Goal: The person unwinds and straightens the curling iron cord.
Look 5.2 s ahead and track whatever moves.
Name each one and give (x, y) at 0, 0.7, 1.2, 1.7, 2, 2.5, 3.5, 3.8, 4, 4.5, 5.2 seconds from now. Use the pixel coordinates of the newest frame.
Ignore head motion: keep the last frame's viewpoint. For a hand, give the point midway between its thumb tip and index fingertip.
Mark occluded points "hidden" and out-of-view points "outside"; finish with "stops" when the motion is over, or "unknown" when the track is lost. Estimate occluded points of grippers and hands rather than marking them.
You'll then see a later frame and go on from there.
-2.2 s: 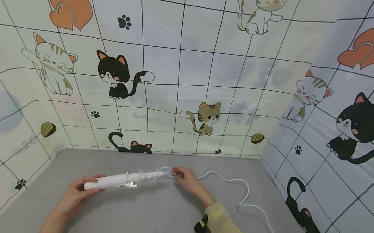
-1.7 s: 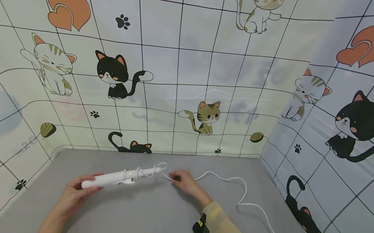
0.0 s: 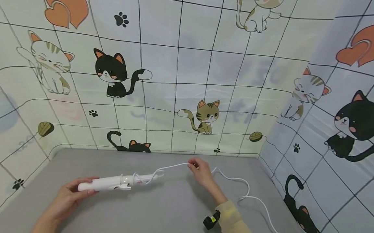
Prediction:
white curling iron with cord: (118, 182) (114, 174) (112, 175) (112, 174) (111, 175) (112, 176) (111, 176) (106, 180) (100, 180) (96, 177) (99, 175)
left hand: (96, 187) (93, 180) (89, 181) (88, 180) (86, 182) (87, 183) (86, 184) (80, 186) (74, 187) (70, 186) (72, 184)
right hand: (190, 164) (195, 167) (194, 171) (188, 172) (181, 169) (172, 166) (172, 174) (183, 164) (190, 158) (185, 166) (173, 168)

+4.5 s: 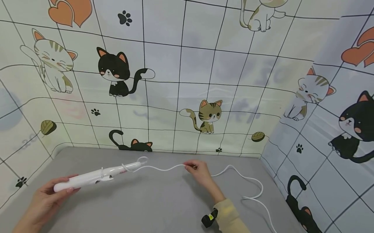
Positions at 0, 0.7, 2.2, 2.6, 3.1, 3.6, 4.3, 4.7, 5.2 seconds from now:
white curling iron with cord: (98, 176) (101, 174) (102, 172) (98, 173) (91, 177) (72, 180) (71, 180) (73, 180) (74, 178)
left hand: (72, 184) (75, 183) (77, 181) (72, 183) (63, 185) (45, 188) (42, 188) (44, 189) (45, 188)
right hand: (187, 166) (175, 167) (153, 185) (162, 174) (180, 163) (183, 161) (174, 169) (145, 176) (132, 184)

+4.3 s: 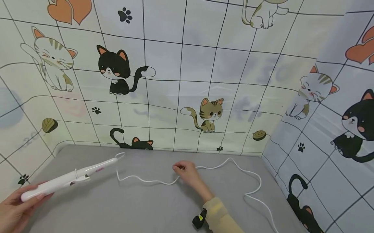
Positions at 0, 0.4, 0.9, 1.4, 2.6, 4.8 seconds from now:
white curling iron with cord: (72, 178) (75, 178) (75, 176) (65, 176) (58, 186) (54, 190)
left hand: (43, 187) (46, 187) (47, 186) (33, 186) (22, 189) (18, 198)
right hand: (175, 168) (146, 175) (132, 182) (150, 172) (169, 161) (164, 168)

